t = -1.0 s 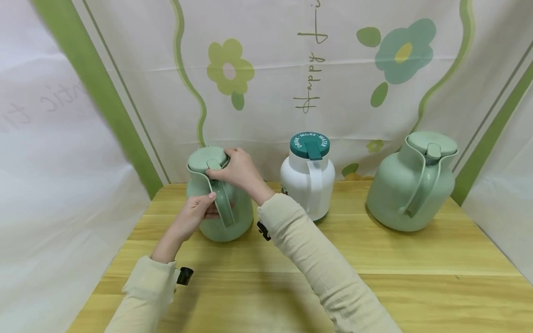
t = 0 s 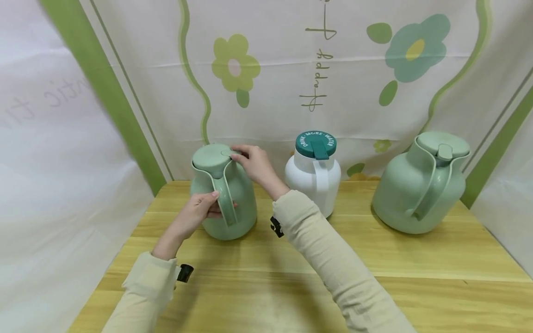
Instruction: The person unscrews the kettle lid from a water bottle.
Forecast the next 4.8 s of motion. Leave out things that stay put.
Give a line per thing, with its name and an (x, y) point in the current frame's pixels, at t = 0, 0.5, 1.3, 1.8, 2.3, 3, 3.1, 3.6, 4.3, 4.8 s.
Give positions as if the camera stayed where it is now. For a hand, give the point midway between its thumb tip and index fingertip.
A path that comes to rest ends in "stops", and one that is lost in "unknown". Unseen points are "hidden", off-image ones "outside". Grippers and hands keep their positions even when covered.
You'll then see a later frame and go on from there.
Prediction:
right hand: (230, 150) (236, 149) (212, 154) stops

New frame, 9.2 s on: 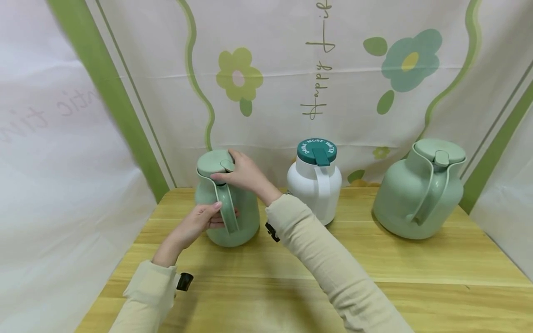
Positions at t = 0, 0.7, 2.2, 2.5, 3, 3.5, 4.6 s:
pale green kettle lid with white stopper: (216, 163) (216, 162) (250, 151) (255, 159) (256, 163) (264, 169) (273, 195)
right hand: (218, 162) (217, 159) (259, 147) (263, 155) (261, 162) (268, 169) (280, 195)

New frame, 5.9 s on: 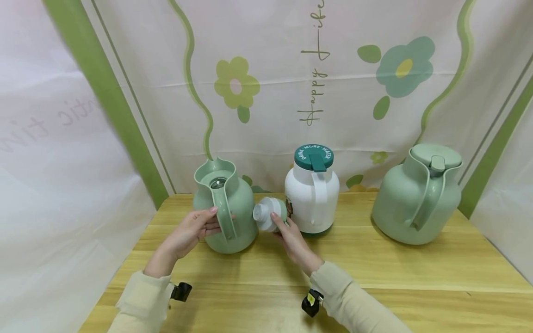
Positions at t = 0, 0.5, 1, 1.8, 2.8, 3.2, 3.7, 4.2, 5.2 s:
pale green kettle lid with white stopper: (270, 214) (271, 217) (272, 219) (265, 220) (266, 218) (266, 222) (266, 226) stops
left hand: (223, 213) (223, 213) (223, 211) (213, 207) stops
right hand: (273, 214) (275, 217) (274, 220) (268, 222) (267, 221) (266, 225) (271, 229) (276, 229) (279, 233)

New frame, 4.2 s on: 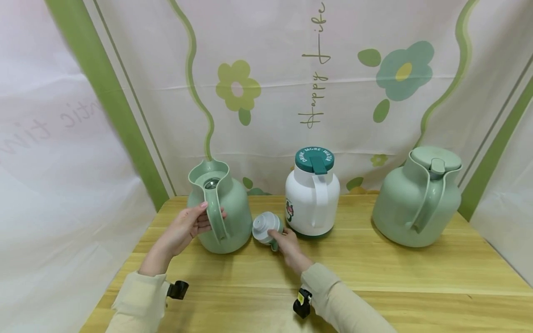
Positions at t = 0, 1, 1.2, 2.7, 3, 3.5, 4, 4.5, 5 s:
left hand: (214, 207) (212, 207) (214, 208) (213, 214) (253, 228) (286, 223) (302, 206) (308, 201) (312, 201)
right hand: (276, 232) (280, 235) (281, 235) (286, 225) (294, 216) (336, 164) (344, 151) (333, 153) (322, 158)

